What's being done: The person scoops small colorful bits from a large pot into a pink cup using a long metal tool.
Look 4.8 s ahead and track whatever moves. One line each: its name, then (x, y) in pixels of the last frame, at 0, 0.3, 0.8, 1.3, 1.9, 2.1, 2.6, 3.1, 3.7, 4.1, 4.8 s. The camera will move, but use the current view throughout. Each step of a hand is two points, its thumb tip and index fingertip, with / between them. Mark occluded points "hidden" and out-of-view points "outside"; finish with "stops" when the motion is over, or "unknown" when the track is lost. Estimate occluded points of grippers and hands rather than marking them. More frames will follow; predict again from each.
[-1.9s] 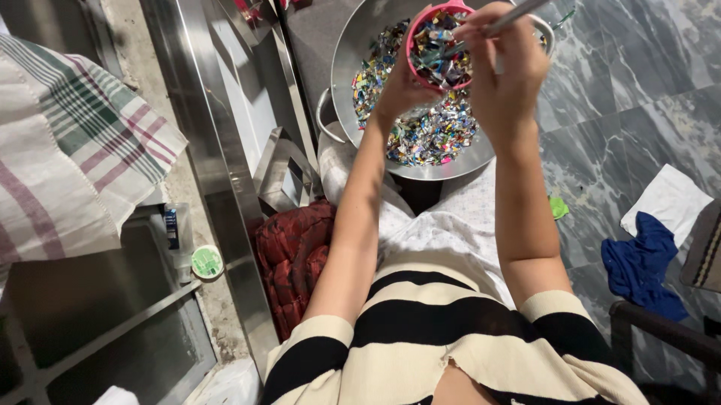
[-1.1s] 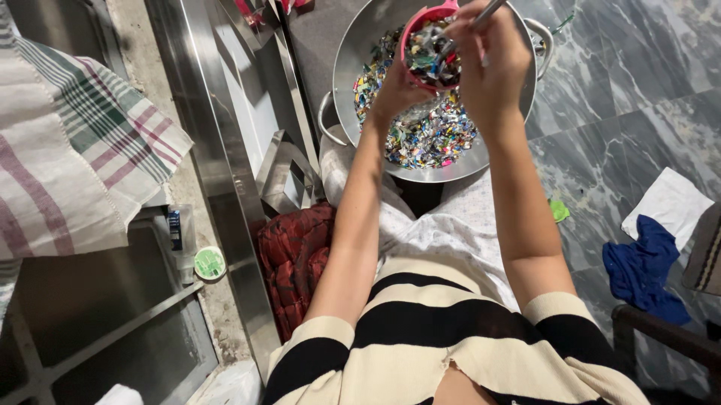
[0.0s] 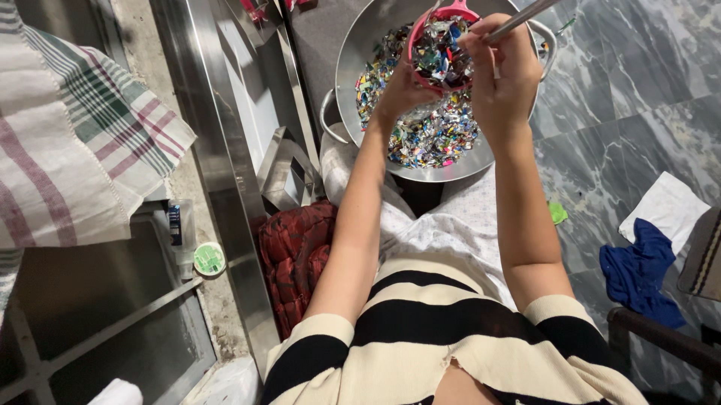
long metal rod: (509, 25) (568, 24) (523, 19) (514, 21) (459, 16) (452, 19) (457, 23) (459, 23) (467, 21) (475, 23) (465, 25)
left hand: (442, 102)/(424, 28) (440, 98)/(424, 32) (442, 99)/(425, 28) (450, 103)/(422, 19) (439, 99)/(421, 25) (437, 90)/(437, 69) (449, 93)/(421, 8) (429, 90)/(410, 26) (430, 89)/(413, 30) (430, 87)/(413, 26) (432, 89)/(410, 24)
right hand: (475, 36)/(479, 29) (512, 27)/(521, 21) (507, 19)/(512, 8) (510, 13)/(516, 16) (456, 20)/(458, 17) (455, 24)/(452, 20) (442, 41)/(446, 31) (493, 3)/outside outside outside/(514, 1) outside

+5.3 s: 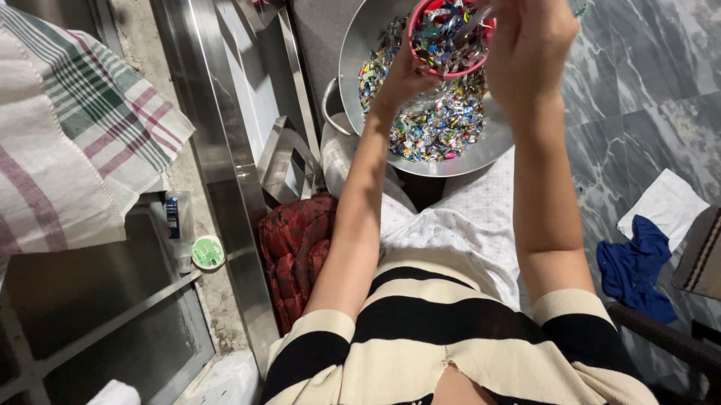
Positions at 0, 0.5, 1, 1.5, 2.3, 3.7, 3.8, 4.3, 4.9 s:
long metal rod: (477, 20) (479, 16) (469, 18) (469, 26) (460, 14) (519, 16) (530, 20) (507, 18) (485, 10)
right hand: outside outside (506, 2)/outside outside (469, 6)/(461, 7) outside (545, 7)/(536, 3) outside (481, 13)/(475, 15)

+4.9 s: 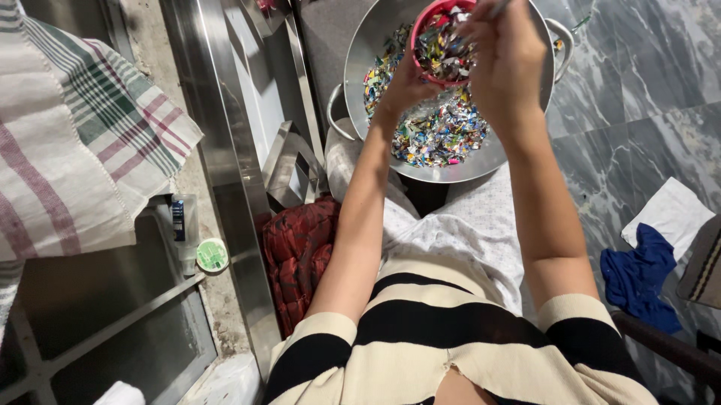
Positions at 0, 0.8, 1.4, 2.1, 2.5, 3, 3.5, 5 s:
long metal rod: (490, 16) (491, 21) (473, 29) (482, 21) (477, 4) (495, 10) (486, 0) (482, 2)
right hand: (487, 18)/(481, 21) (518, 1)/(513, 3) (500, 2)/(487, 1) (507, 1)/outside (470, 5)/(471, 3) (496, 4)/(491, 7) outside (475, 9)/(467, 9)

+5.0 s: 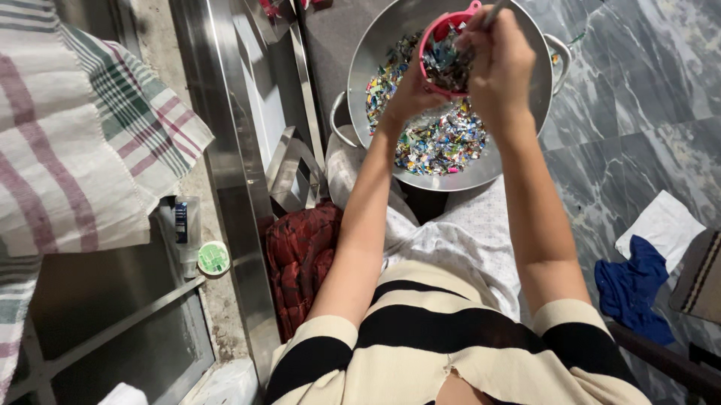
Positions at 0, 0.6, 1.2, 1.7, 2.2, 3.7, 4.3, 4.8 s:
long metal rod: (489, 19) (495, 20) (491, 19) (505, 29) (491, 18) (492, 18) (508, 24) (498, 13)
right hand: (482, 26)/(474, 25) (480, 19)/(493, 18) (473, 34)/(475, 34) (479, 36)/(482, 40) (476, 24)/(480, 26) (481, 32)/(480, 33) (489, 36)/(486, 31) (489, 22)/(482, 20)

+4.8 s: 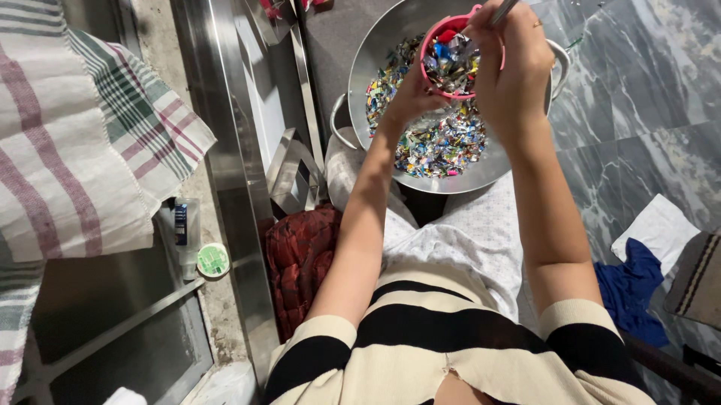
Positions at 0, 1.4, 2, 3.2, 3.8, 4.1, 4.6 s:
long metal rod: (499, 16) (541, 28) (490, 21) (579, 44) (503, 24) (546, 28) (501, 21)
right hand: (490, 25)/(483, 23) (539, 30)/(529, 29) (484, 29)/(481, 26) (528, 41)/(521, 42) (489, 30)/(486, 31) (538, 22)/(534, 22) (502, 18)/(497, 17)

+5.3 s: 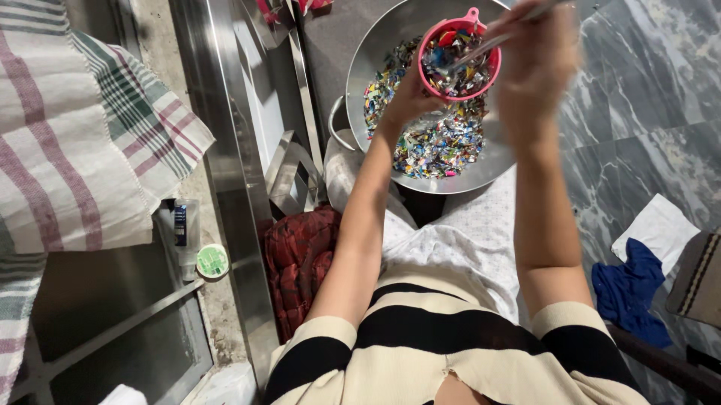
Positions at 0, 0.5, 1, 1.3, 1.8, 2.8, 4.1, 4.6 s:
pink funnel cup: (458, 58) (459, 57) (459, 57) (459, 57) (456, 58) (455, 58) (479, 81) (480, 90)
long metal rod: (507, 34) (518, 25) (576, 28) (519, 33) (516, 24) (510, 28) (533, 55) (538, 74)
left hand: (447, 108)/(434, 40) (447, 108)/(432, 38) (447, 105)/(431, 37) (449, 108)/(432, 37) (446, 107)/(432, 38) (446, 107)/(434, 42) (466, 129)/(461, 46) (465, 140)/(470, 55)
right hand: (520, 26)/(513, 17) (516, 17)/(507, 19) (554, 24)/(546, 24) (491, 42)/(481, 43) (503, 28)/(496, 27) (504, 31)/(495, 28) (506, 69)/(507, 61) (522, 77)/(525, 70)

